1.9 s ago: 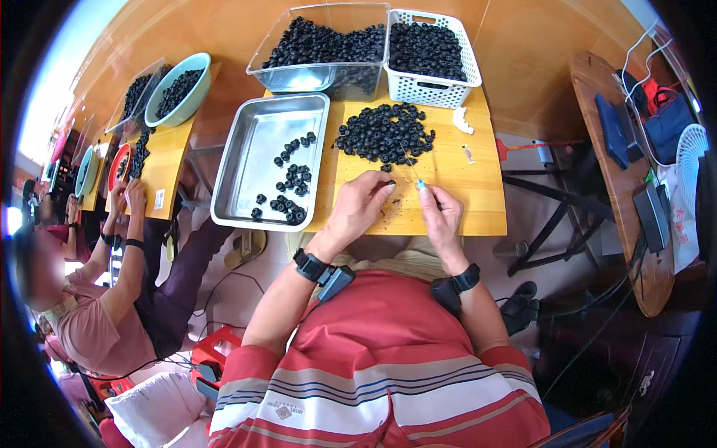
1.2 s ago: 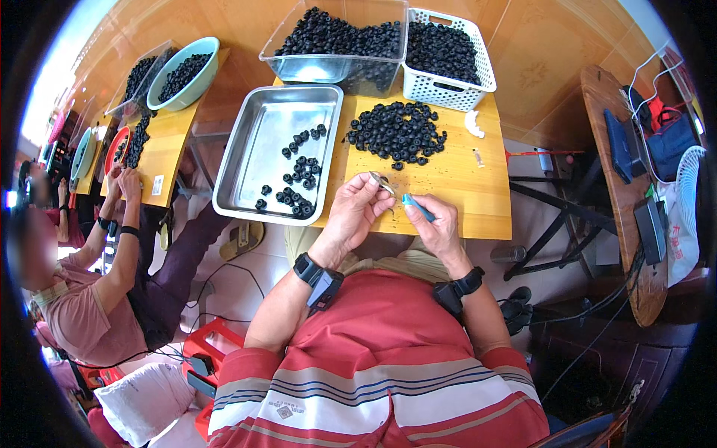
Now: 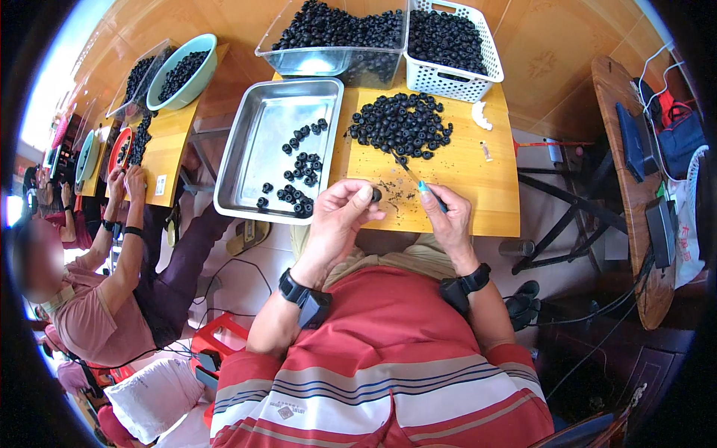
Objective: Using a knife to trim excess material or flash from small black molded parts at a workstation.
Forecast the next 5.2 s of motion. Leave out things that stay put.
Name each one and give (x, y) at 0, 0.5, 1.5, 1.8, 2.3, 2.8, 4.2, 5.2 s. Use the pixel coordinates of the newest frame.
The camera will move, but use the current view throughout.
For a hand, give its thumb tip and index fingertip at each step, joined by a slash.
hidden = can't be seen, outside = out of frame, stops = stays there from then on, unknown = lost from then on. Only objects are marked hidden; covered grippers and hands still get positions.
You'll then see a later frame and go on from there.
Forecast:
small black molded part: hidden hidden (395, 167) (393, 171) (389, 180) (376, 191) hidden hidden
left hand: (363, 189)/(371, 189) (345, 194)/(342, 187) (389, 165)/(396, 157) (384, 165)/(389, 166) (378, 175)/(386, 178) (364, 186)/(377, 181) (310, 199)/(301, 189) (351, 143)/(356, 134)

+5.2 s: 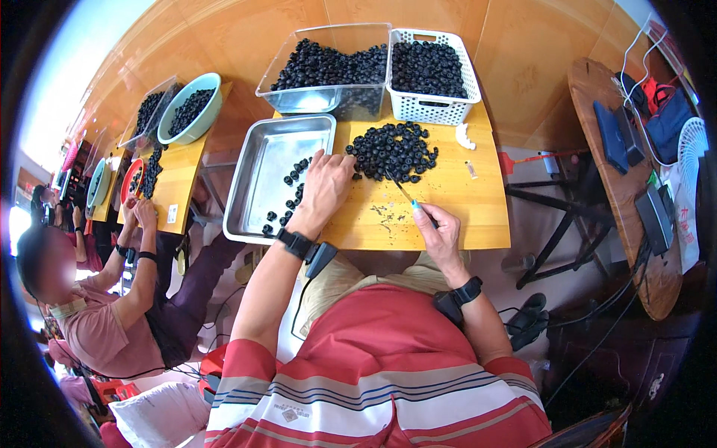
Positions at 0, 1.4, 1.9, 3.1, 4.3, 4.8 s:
small knife with blue handle: (413, 204) (412, 203) (411, 204) (398, 225) (408, 213) (410, 210)
left hand: (346, 172)/(349, 164) (364, 217)/(370, 202) (366, 219)/(366, 204) (367, 222)/(364, 214) (326, 209)/(324, 199) (355, 187)/(357, 184)
right hand: (416, 210)/(415, 207) (413, 212)/(414, 208) (413, 212)/(414, 209) (401, 232)/(403, 224) (410, 220)/(409, 215) (414, 217)/(411, 213)

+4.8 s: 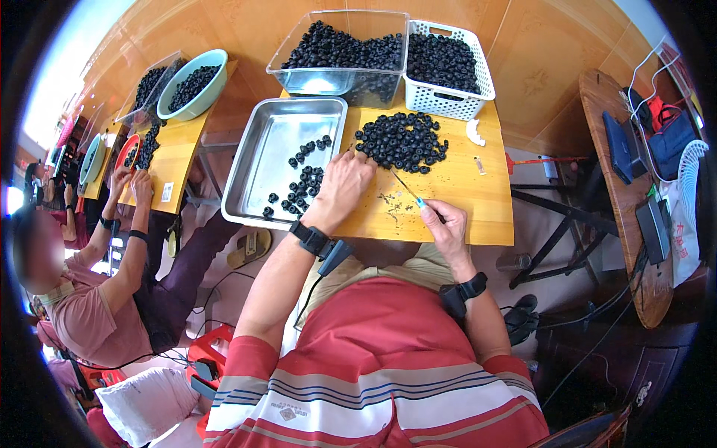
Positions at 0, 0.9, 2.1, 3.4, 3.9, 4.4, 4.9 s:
small black molded part: (372, 177) (387, 192) (381, 199) hidden hidden hidden hidden
left hand: (362, 174)/(364, 171) (379, 189)/(383, 186) (375, 197)/(379, 197) (345, 172)/(344, 159) (353, 148)/(358, 139) (357, 159)/(359, 153) (355, 165)/(360, 157)
right hand: (422, 208)/(418, 204) (422, 207)/(418, 204) (410, 216)/(410, 208) (419, 206)/(417, 204) stops

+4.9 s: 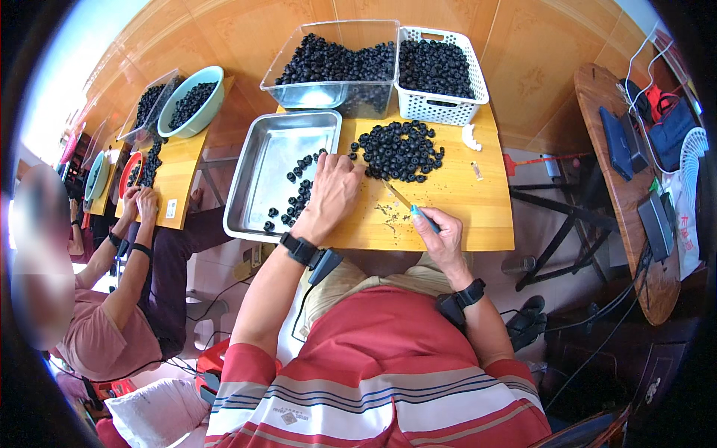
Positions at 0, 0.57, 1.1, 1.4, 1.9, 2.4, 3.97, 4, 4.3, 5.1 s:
small knife with blue handle: (412, 208) (414, 209) (413, 210) (409, 213) (404, 220) (405, 221) (405, 223) (405, 223) (404, 225) (413, 209)
left hand: (352, 177)/(357, 168) (379, 216)/(374, 210) (369, 208)/(373, 199) (370, 208)/(374, 201) (369, 207)/(373, 204) (369, 208)/(375, 203) (369, 214)/(375, 208) (370, 213)/(375, 208) (369, 215)/(374, 209) (369, 219)/(375, 215)
right hand: (415, 217)/(414, 213) (416, 218)/(415, 212) (415, 217)/(414, 213) (411, 222)/(412, 216) (406, 228)/(408, 219) (408, 230)/(410, 219) (407, 232)/(410, 222) (407, 232)/(410, 222) (407, 232)/(409, 222) (415, 216)/(416, 209)

